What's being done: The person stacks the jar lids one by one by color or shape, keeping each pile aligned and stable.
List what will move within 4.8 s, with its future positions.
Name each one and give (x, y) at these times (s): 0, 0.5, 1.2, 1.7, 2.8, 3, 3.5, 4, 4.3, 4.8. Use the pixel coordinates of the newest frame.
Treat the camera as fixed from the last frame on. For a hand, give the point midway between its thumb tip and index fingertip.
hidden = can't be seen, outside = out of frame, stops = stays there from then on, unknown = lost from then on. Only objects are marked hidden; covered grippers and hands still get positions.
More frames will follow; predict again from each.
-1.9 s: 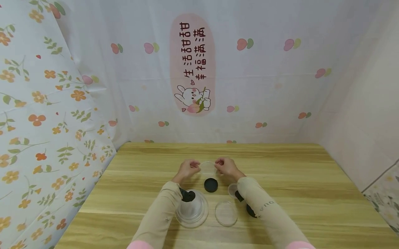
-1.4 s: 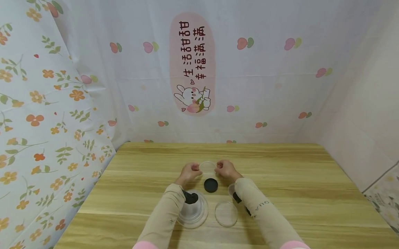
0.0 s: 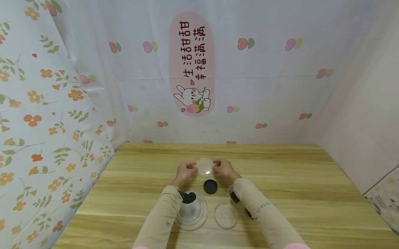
medium clear plastic lid: (205, 167) (203, 164) (201, 174) (200, 183) (191, 200) (190, 202) (190, 204) stops
left hand: (199, 166) (198, 163) (196, 171) (195, 179) (188, 193) (186, 194) (186, 198) stops
right hand: (215, 165) (213, 162) (212, 170) (210, 178) (198, 191) (198, 193) (197, 196) stops

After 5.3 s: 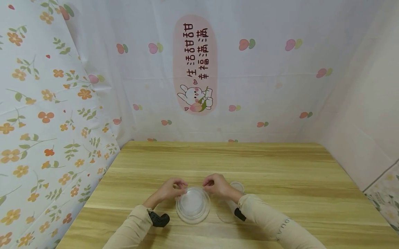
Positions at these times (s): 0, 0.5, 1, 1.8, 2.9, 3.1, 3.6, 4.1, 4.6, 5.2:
wide clear plastic lid: (227, 211) (227, 211) (227, 211) (227, 211) (227, 209) (227, 208) (224, 201) (219, 192) (213, 185) (200, 189)
left hand: (189, 190) (201, 186) (217, 187) (226, 198) (226, 199) (226, 197) (222, 191) (216, 182) (208, 178) (196, 182)
right hand: (205, 189) (218, 189) (229, 192) (234, 200) (235, 202) (236, 200) (233, 193) (228, 185) (222, 180) (210, 182)

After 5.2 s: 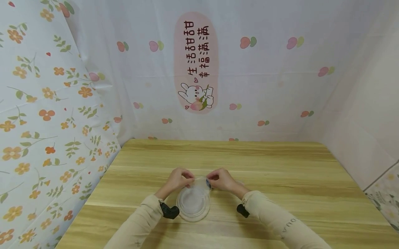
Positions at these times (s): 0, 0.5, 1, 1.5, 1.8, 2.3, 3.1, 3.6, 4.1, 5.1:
wide clear plastic lid: (200, 187) (193, 192) (192, 197) stops
left hand: (196, 181) (188, 186) (186, 190) (187, 191) (186, 191) (186, 190) (187, 180) (204, 171) (221, 169) (236, 186)
right hand: (210, 181) (203, 186) (201, 190) (201, 190) (201, 190) (200, 189) (213, 188) (230, 181) (242, 179) (245, 185)

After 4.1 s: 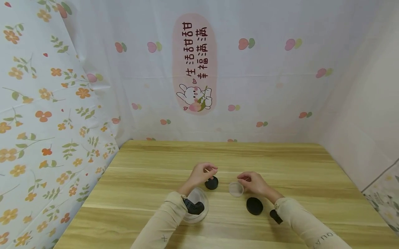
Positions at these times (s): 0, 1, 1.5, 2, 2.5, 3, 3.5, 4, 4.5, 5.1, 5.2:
small clear plastic lid: (236, 189) (236, 189) (237, 188) (236, 188) (236, 185) (233, 183) (227, 182) (217, 183) (205, 187) (193, 190) (192, 192)
left hand: (219, 171) (234, 188) (234, 188) (234, 188) (232, 183) (230, 180) (224, 179) (215, 180) (203, 183) (191, 187) (189, 188)
right hand: (240, 180) (243, 186) (243, 187) (243, 186) (243, 181) (241, 179) (234, 178) (224, 179) (212, 182) (201, 187) (199, 188)

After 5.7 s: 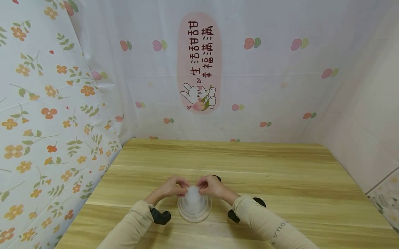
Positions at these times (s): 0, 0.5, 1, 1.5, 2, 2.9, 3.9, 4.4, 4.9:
black round lid: (260, 202) (260, 202) (260, 202) (260, 202) (260, 202) (260, 202) (261, 206) (257, 200) (241, 189)
left hand: (190, 190) (191, 191) (192, 187) (209, 184) (231, 183) (255, 202) (254, 202) (250, 194) (235, 184)
right hand: (200, 190) (200, 191) (203, 188) (223, 186) (244, 187) (259, 195) (260, 199) (256, 193) (242, 182)

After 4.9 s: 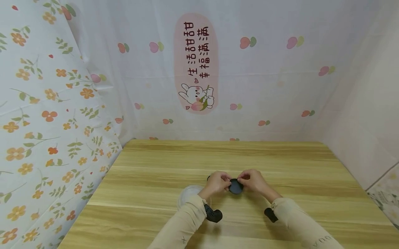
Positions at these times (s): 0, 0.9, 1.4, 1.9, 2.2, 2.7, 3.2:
black round lid: (236, 187) (215, 177) (212, 177) stops
left hand: (234, 183) (214, 173) (211, 175) stops
right hand: (241, 181) (222, 172) (220, 174) stops

